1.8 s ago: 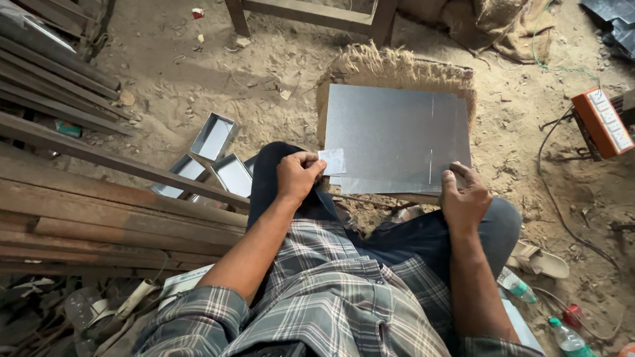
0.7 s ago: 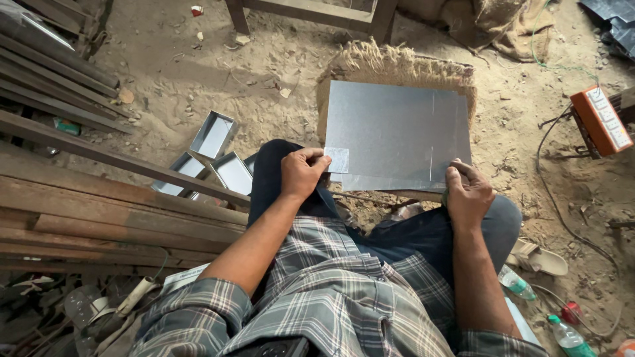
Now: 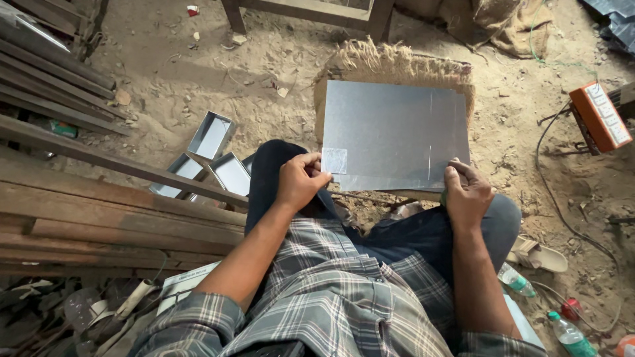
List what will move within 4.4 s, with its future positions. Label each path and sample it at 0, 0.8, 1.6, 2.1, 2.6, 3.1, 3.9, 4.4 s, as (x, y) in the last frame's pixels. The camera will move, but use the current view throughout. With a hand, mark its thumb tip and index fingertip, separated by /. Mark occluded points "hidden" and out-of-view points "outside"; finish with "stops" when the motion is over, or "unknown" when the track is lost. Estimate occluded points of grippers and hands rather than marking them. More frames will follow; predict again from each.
small square metal template: (334, 161) (331, 166) (331, 165) (331, 165) (323, 169) stops
large rectangular metal sheet: (389, 135) (386, 135) (387, 134) (387, 134) (376, 137) stops
dark green cutting disc: hidden hidden (474, 192) (458, 181) (442, 170) (356, 161) (338, 170) (339, 166)
left hand: (330, 173)/(324, 158) (332, 179)/(319, 167) (331, 179)/(318, 168) (322, 179)/(314, 173) (326, 159)/(313, 158) (328, 164)/(316, 155) stops
right hand: (451, 168)/(456, 161) (456, 166)/(457, 161) (492, 169)/(481, 172) (515, 174)/(492, 171) (436, 175)/(458, 156) (355, 163)/(360, 148) (331, 177)/(334, 158) (337, 169)/(342, 150)

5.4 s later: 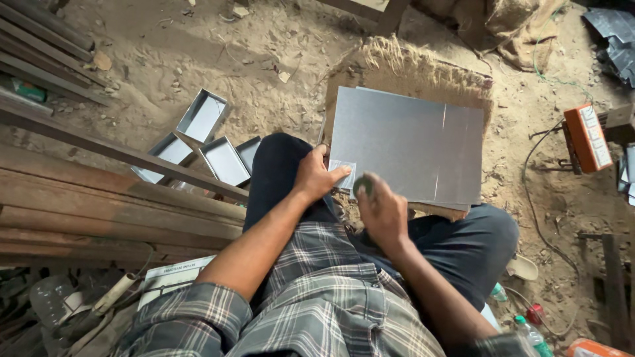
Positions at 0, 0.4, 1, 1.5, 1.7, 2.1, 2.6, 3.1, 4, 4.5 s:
dark green cutting disc: (364, 185) (376, 161) (354, 151) (345, 150) (351, 152) (355, 153) (358, 153) (354, 154) (349, 155) (382, 183)
right hand: (362, 189)/(365, 174) (378, 169)/(381, 149) (356, 154)/(344, 138) (348, 153)/(342, 141) (346, 153)/(342, 143) (356, 155)/(351, 145) (357, 154)/(353, 142) (356, 157)/(351, 143) (352, 156)/(347, 145) (382, 183)/(389, 167)

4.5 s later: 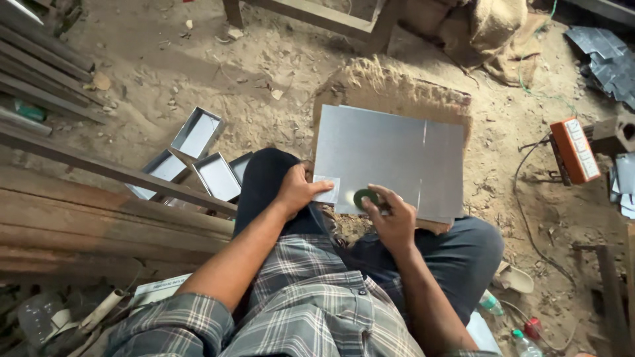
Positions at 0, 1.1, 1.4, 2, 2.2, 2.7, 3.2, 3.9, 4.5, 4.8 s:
small square metal template: (325, 189) (341, 205) (338, 225) (319, 184) (320, 186) (318, 186) (322, 178) (330, 182) stops
large rectangular metal sheet: (385, 161) (405, 170) (409, 168) (395, 159) (393, 153) (370, 145) (373, 141) stops
dark green cutting disc: (366, 199) hidden hidden hidden hidden (433, 168) (430, 176) (427, 174) stops
left hand: (332, 184)/(328, 175) (341, 189)/(344, 190) (342, 214)/(339, 216) (317, 183)/(317, 181) (319, 180)/(318, 184) (318, 181)/(314, 180) (320, 173)/(318, 173) (322, 176)/(317, 176) stops
right hand: (366, 199)/(372, 183) (392, 200)/(371, 204) (413, 203)/(409, 213) (437, 192)/(447, 181) (428, 188)/(445, 173) (415, 181)/(437, 161) (414, 185)/(433, 166) (411, 184)/(429, 166) stops

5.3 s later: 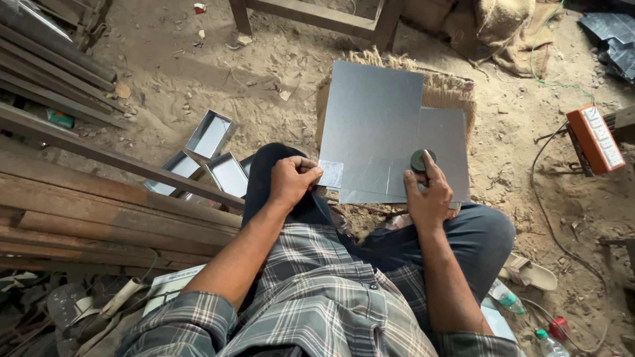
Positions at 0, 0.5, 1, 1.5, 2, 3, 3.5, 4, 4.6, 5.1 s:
left hand: (321, 168)/(318, 168) (323, 168)/(317, 167) (326, 185)/(318, 174) (326, 182)/(318, 174) (324, 183)/(316, 167) (320, 180)/(313, 172) (323, 184)/(318, 149) (326, 182)/(319, 152) (325, 184)/(312, 159) (323, 183)/(313, 160)

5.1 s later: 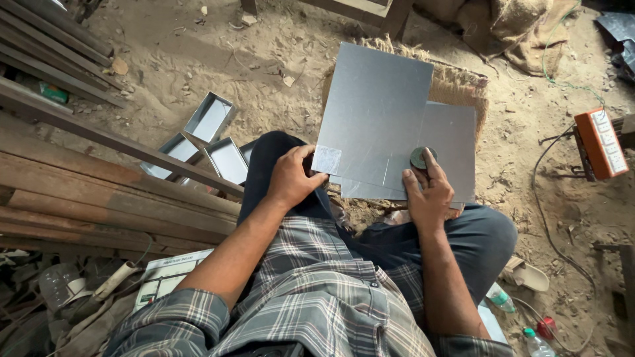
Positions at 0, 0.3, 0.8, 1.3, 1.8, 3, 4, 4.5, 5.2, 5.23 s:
dark green cutting disc: (424, 158) (423, 158) (424, 158) (413, 162) (349, 155) (343, 174) (348, 168) (351, 158) (345, 176) (346, 178)
left hand: (325, 174)/(316, 149) (326, 173)/(315, 148) (312, 155)/(314, 151) (326, 162)/(318, 153) (327, 165)/(318, 155) (330, 164)/(324, 154) stops
right hand: (408, 171)/(425, 151) (408, 171)/(425, 150) (409, 171)/(426, 150) (404, 173)/(416, 156) (342, 159)/(351, 142) (338, 171)/(344, 157) (346, 160)/(350, 156) (349, 153)/(353, 146) (340, 173)/(347, 166) (341, 169)/(347, 163)

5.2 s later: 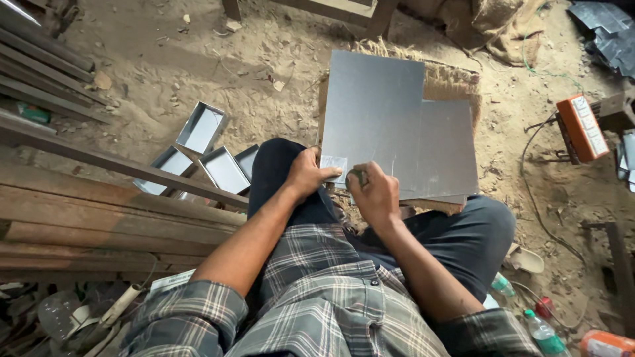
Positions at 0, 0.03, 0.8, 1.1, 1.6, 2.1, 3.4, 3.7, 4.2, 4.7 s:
dark green cutting disc: (356, 177) (357, 178) (353, 156) (343, 147) (316, 149) (314, 149) (320, 147) (349, 152) (359, 141) (318, 149)
right hand: (351, 174)/(357, 167) (352, 170)/(357, 164) (356, 159)/(357, 136) (346, 147)/(340, 133) (322, 150)/(313, 138) (322, 152)/(313, 141) (326, 151)/(319, 138) (349, 156)/(342, 142) (358, 145)/(355, 124) (320, 148)/(314, 138)

